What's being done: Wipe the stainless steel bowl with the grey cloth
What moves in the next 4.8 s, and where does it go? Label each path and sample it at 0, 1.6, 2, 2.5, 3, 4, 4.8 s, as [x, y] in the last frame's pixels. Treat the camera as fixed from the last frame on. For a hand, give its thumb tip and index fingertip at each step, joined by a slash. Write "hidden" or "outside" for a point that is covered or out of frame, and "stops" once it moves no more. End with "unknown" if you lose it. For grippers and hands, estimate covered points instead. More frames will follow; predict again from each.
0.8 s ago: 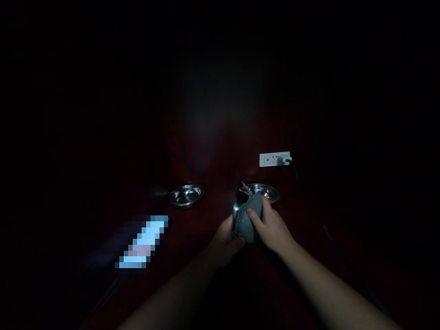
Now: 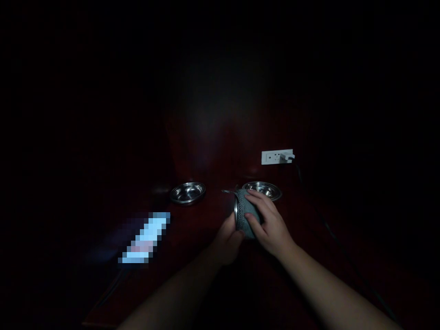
stainless steel bowl: [241, 210] [243, 204] [242, 200] [241, 200] [241, 203] [236, 205] [246, 211]
grey cloth: [247, 213] [256, 220] [256, 218] [249, 215] [247, 216] [245, 217] [255, 215]
left hand: [247, 231]/[253, 207] [240, 226]/[250, 222] [250, 224]/[257, 212] [250, 227]/[254, 212] [248, 228]/[251, 214] [238, 220]/[242, 207] [242, 221]/[248, 231]
right hand: [248, 214]/[246, 197] [258, 200]/[247, 196] [259, 199]/[240, 204] [252, 204]/[246, 197] [245, 207]/[246, 202] [245, 223]/[239, 199] [259, 207]/[251, 190]

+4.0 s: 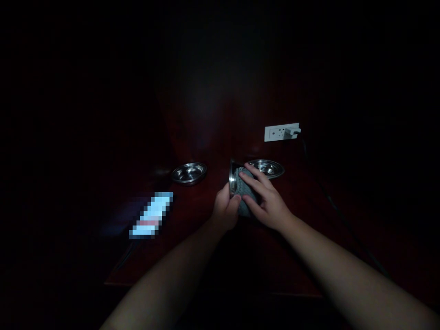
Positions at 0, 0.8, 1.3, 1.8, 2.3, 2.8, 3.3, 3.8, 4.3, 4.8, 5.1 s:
stainless steel bowl: [236, 182] [246, 186] [248, 189] [247, 187] [250, 188] [253, 189] [253, 186] [249, 185] [256, 188] [256, 189] [250, 185]
grey cloth: [246, 192] [256, 190] [257, 191] [256, 191] [264, 192] [269, 191] [267, 191] [259, 189] [270, 192] [272, 191] [264, 189]
left hand: [239, 196]/[243, 183] [242, 196]/[248, 205] [246, 199]/[251, 207] [251, 203]/[249, 207] [253, 208]/[255, 208] [253, 206]/[256, 209] [248, 200]/[254, 204] [250, 199]/[250, 206] [252, 200]/[253, 210] [264, 216]/[275, 204] [260, 212]/[264, 204]
right hand: [246, 198]/[240, 174] [260, 181]/[252, 165] [260, 178]/[254, 165] [254, 185]/[251, 166] [262, 176]/[255, 167] [265, 172]/[254, 177] [264, 171]/[250, 176] [261, 181]/[260, 163] [270, 169]/[257, 171] [271, 170]/[259, 174] [266, 179]/[263, 164]

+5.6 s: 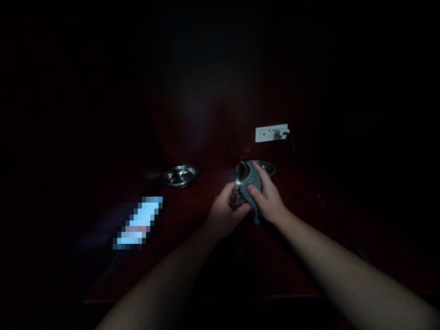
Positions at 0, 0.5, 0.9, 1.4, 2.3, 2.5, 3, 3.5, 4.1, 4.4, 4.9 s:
grey cloth: [252, 188] [250, 188] [250, 191] [256, 194] [259, 195] [259, 195] [261, 194] [261, 193] [261, 194] [261, 195] [249, 193]
left hand: [250, 205]/[245, 188] [248, 207]/[250, 201] [249, 209]/[248, 206] [250, 208]/[246, 209] [249, 207]/[247, 211] [249, 208]/[247, 211] [248, 208]/[247, 211] [246, 206]/[246, 211] [244, 204]/[242, 211] [243, 203]/[243, 208] [242, 201]/[238, 212]
right hand: [249, 186]/[252, 162] [247, 188]/[251, 162] [249, 185]/[248, 164] [257, 176]/[248, 169] [261, 170]/[247, 175] [261, 170]/[247, 176] [262, 169]/[248, 176] [262, 171]/[245, 176] [261, 171]/[246, 178] [263, 174]/[248, 175] [248, 191]/[246, 166]

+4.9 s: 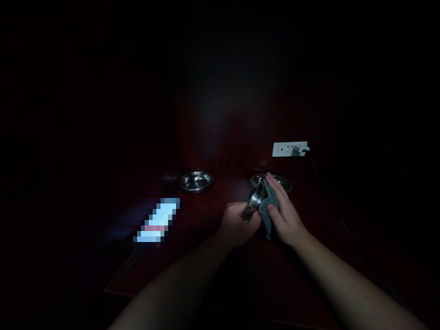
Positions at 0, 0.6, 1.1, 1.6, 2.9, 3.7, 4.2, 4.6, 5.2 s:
grey cloth: [268, 207] [277, 208] [284, 205] [277, 208] [278, 210] [282, 205] [281, 206] [283, 206] [275, 206]
left hand: [259, 214]/[255, 225] [251, 206]/[248, 215] [256, 216]/[253, 203] [257, 216]/[251, 217] [255, 216]/[251, 219] [257, 219]/[253, 221] [260, 221]/[256, 223] [258, 220]/[253, 222] [255, 212]/[250, 219]
right hand: [267, 205]/[266, 180] [279, 185]/[263, 188] [287, 185]/[281, 187] [279, 193]/[275, 185] [280, 184]/[270, 187] [282, 188]/[281, 188] [284, 188]/[281, 186] [288, 184]/[283, 191] [278, 188]/[272, 187]

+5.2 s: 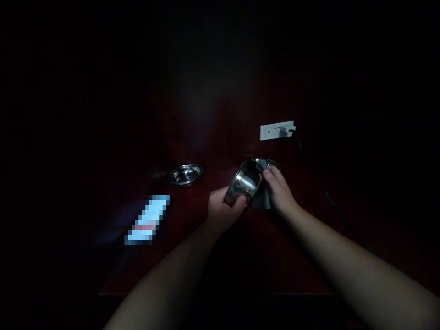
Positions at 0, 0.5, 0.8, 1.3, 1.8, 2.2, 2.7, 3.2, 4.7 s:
stainless steel bowl: [245, 184] [243, 180] [242, 182] [236, 183] [237, 181] [237, 183] [231, 180] [227, 175] [231, 171]
grey cloth: [263, 190] [261, 185] [259, 182] [257, 185] [256, 185] [256, 186] [256, 191] [245, 199] [261, 191]
left hand: [244, 198]/[239, 205] [242, 195]/[239, 201] [243, 196]/[238, 202] [239, 192]/[235, 198] [238, 194]/[236, 199] [236, 193]/[234, 200] [227, 184]/[227, 191] [224, 180]/[227, 184] [238, 188]/[238, 181]
right hand: [265, 171]/[260, 171] [261, 174]/[259, 169] [260, 182]/[259, 169] [263, 176]/[254, 172] [255, 181]/[250, 167] [258, 187]/[247, 171] [255, 188]/[245, 174] [247, 191]/[240, 181] [264, 169]/[260, 181]

